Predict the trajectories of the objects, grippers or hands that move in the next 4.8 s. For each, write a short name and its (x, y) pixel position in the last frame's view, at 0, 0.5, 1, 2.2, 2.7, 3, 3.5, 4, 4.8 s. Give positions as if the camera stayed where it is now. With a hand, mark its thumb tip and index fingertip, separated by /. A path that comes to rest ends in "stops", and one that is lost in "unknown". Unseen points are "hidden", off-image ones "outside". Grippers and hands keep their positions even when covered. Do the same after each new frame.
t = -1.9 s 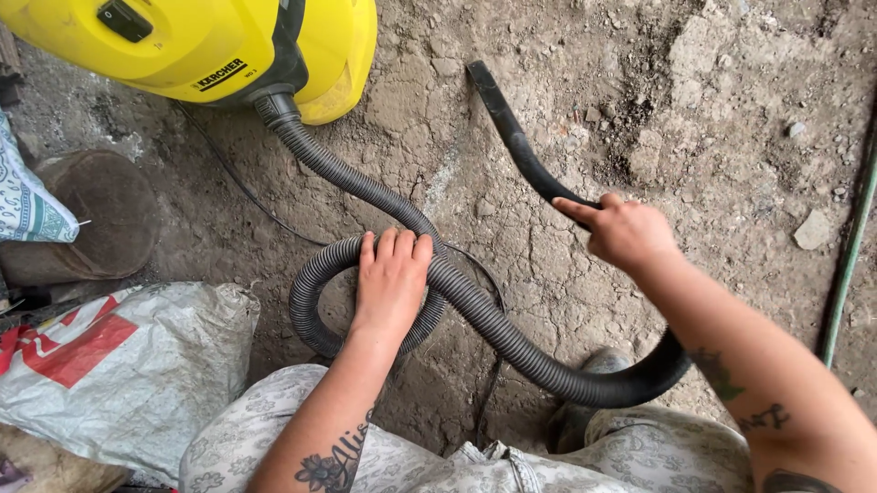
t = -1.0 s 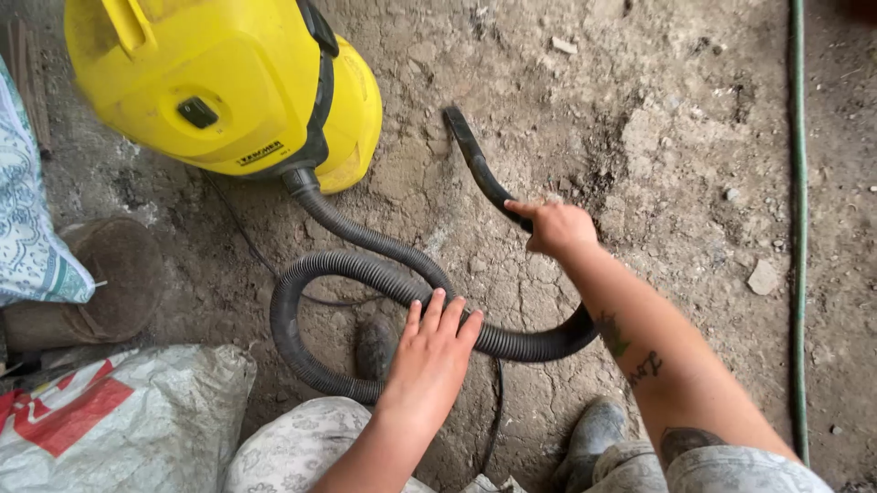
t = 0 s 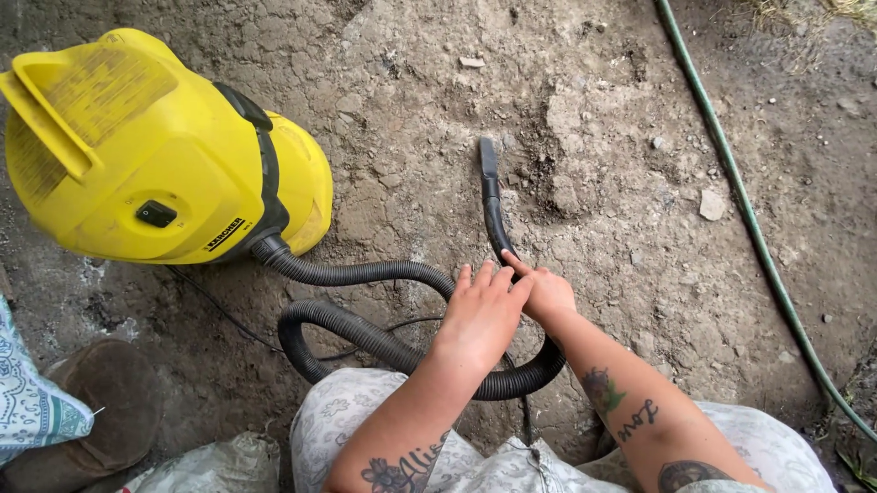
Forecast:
black vacuum hose with wand and crevice nozzle: (496, 230) (456, 208) (419, 187) (408, 171) (430, 176) (452, 188) (468, 199) (468, 175) (486, 157)
left hand: (504, 307)/(523, 274) (482, 308)/(498, 276) (439, 268)/(450, 240) (420, 256)/(428, 221) (432, 262)/(442, 227) (441, 260)/(452, 229) (445, 265)/(459, 234) stops
right hand: (515, 290)/(504, 250) (485, 267)/(466, 223) (458, 244)/(432, 200) (439, 224)/(420, 184) (452, 233)/(438, 188) (471, 241)/(461, 200) (481, 265)/(473, 215) (478, 242)/(472, 191) (499, 226)/(496, 170)

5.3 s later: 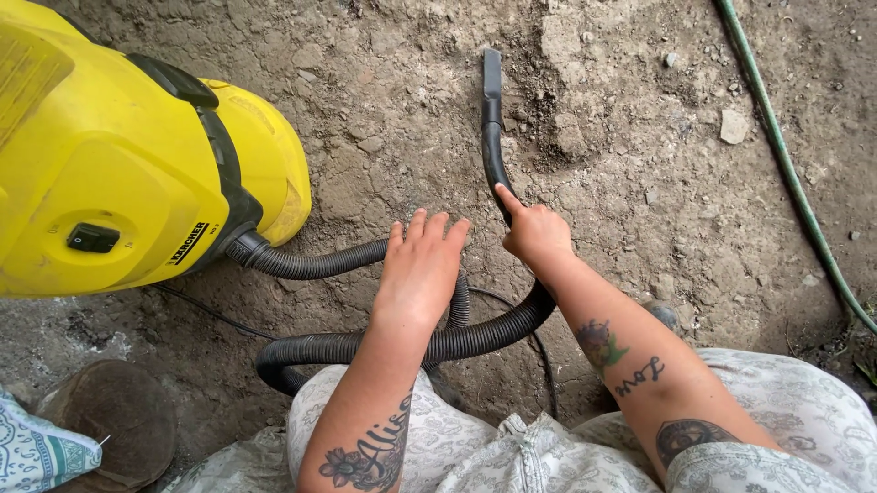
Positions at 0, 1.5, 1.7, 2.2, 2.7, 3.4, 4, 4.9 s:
black vacuum hose with wand and crevice nozzle: (493, 166) (469, 176) (466, 182) (473, 173) (490, 152) (494, 181) (496, 207) (506, 256)
right hand: (517, 237)/(501, 183) (491, 247)/(475, 193) (491, 248)/(472, 199) (494, 245)/(481, 189) (503, 228)/(496, 169) (493, 255)/(499, 197) (498, 279)/(501, 223) (513, 333)/(513, 276)

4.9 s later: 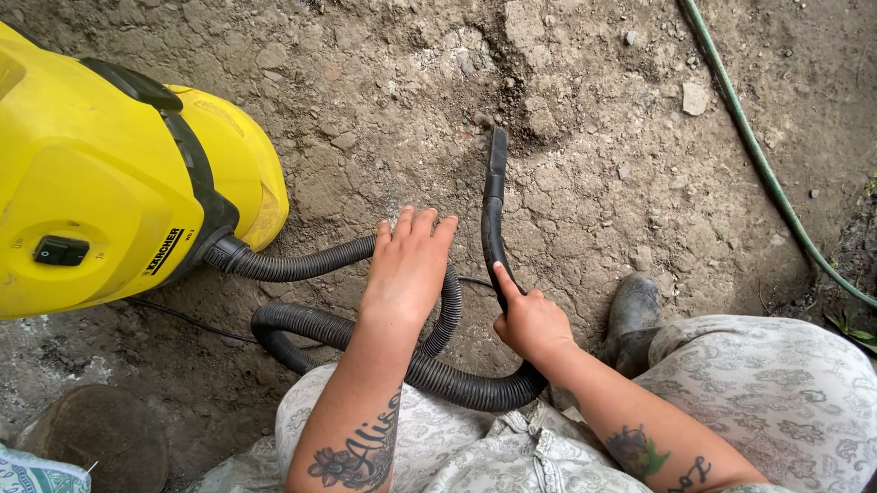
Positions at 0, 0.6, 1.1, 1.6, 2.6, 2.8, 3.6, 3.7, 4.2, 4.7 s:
black vacuum hose with wand and crevice nozzle: (492, 241) (505, 241) (498, 223) (475, 229) (461, 221) (455, 220) (496, 242) (495, 252) (487, 262) (476, 268)
left hand: (425, 251)/(448, 212) (440, 247)/(461, 211) (432, 246)/(454, 212) (424, 250)/(442, 215) (420, 263)/(441, 220) (435, 258)/(419, 195) (492, 200)/(474, 181) (442, 162)/(405, 131) (371, 193)/(370, 161) (373, 201)/(366, 196)
right hand: (507, 318)/(501, 261) (524, 317)/(512, 262) (514, 299)/(506, 244) (505, 300)/(486, 249) (488, 290)/(470, 242) (492, 297)/(471, 250) (483, 274)/(492, 246) (487, 279)/(505, 262) stops

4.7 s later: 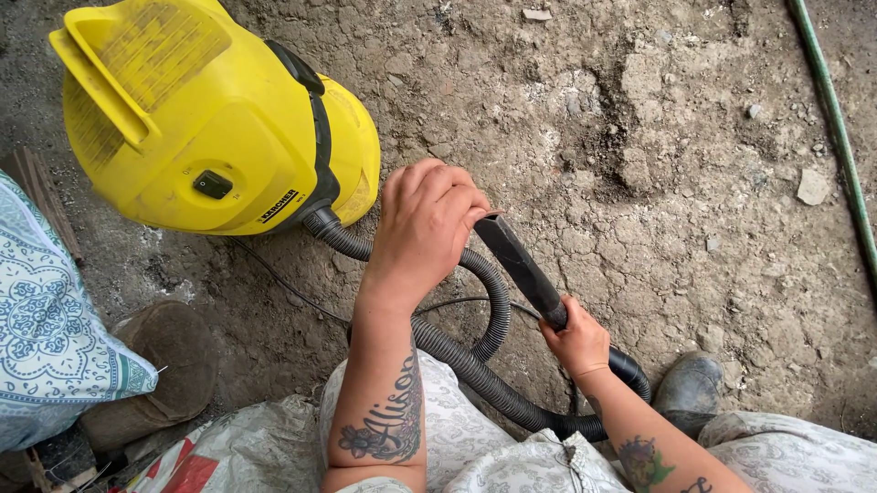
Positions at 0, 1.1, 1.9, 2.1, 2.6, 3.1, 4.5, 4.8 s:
black vacuum hose with wand and crevice nozzle: (544, 299) (545, 301) (546, 303) (547, 303) (553, 304) (537, 294) (535, 260) (540, 254)
left hand: (486, 214)/(480, 208) (447, 196)/(454, 195) (455, 206)/(477, 194) (470, 218)/(479, 214) (455, 192)/(465, 201) (535, 230)/(522, 166) (527, 225)/(509, 234) (524, 220)/(510, 230)
right hand: (542, 320)/(559, 302) (543, 323)/(560, 304) (543, 322)/(560, 305) (541, 323)/(559, 305) (547, 325)/(564, 307) (524, 319)/(557, 305) (550, 289)/(550, 257) (549, 279)/(549, 247)

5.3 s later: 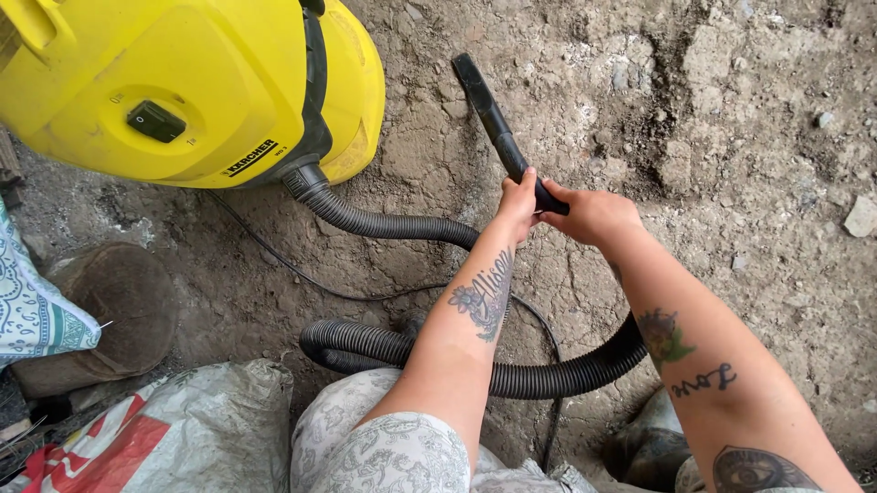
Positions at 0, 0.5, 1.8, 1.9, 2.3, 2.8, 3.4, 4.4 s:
black vacuum hose with wand and crevice nozzle: (541, 196) (538, 193) (518, 195) (530, 186) (505, 86) (495, 115) (537, 161) (573, 179)
left hand: (531, 170)/(522, 179) (527, 155)/(525, 162) (522, 143)/(508, 143) (532, 139)/(498, 131) (497, 113)/(486, 92) (541, 295)/(515, 236) (534, 286)/(521, 233) (549, 293)/(534, 249)
right hand: (538, 220)/(545, 181) (552, 230)/(541, 183) (514, 229)/(524, 179) (527, 215)/(534, 164) (518, 146)/(522, 87) (498, 182)/(511, 125) (535, 230)/(549, 177) (545, 235)/(587, 195)

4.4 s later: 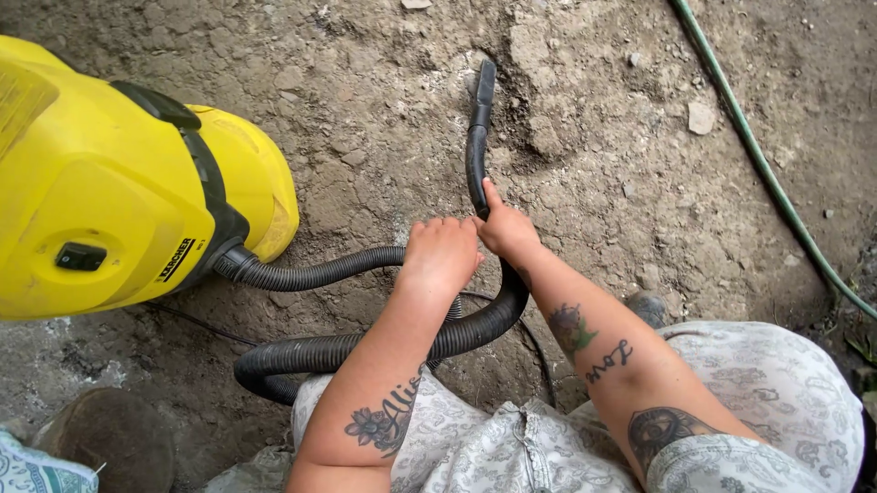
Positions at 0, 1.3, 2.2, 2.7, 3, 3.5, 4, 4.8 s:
black vacuum hose with wand and crevice nozzle: (474, 168) (488, 230) (491, 197) (551, 227) (564, 227) (573, 229) (586, 230) (557, 191)
left hand: (485, 260)/(460, 232) (469, 248)/(463, 236) (460, 198)/(426, 174) (321, 159)/(331, 169) (383, 136)/(384, 138) (397, 131)/(393, 157) (343, 120)/(349, 149) (519, 92)/(505, 81)
right hand: (473, 221)/(491, 176) (481, 300)/(499, 254) (513, 273)/(510, 226) (628, 252)/(609, 217) (653, 250)/(624, 213) (659, 251)/(629, 216) (669, 258)/(640, 220) (612, 246)/(598, 200)

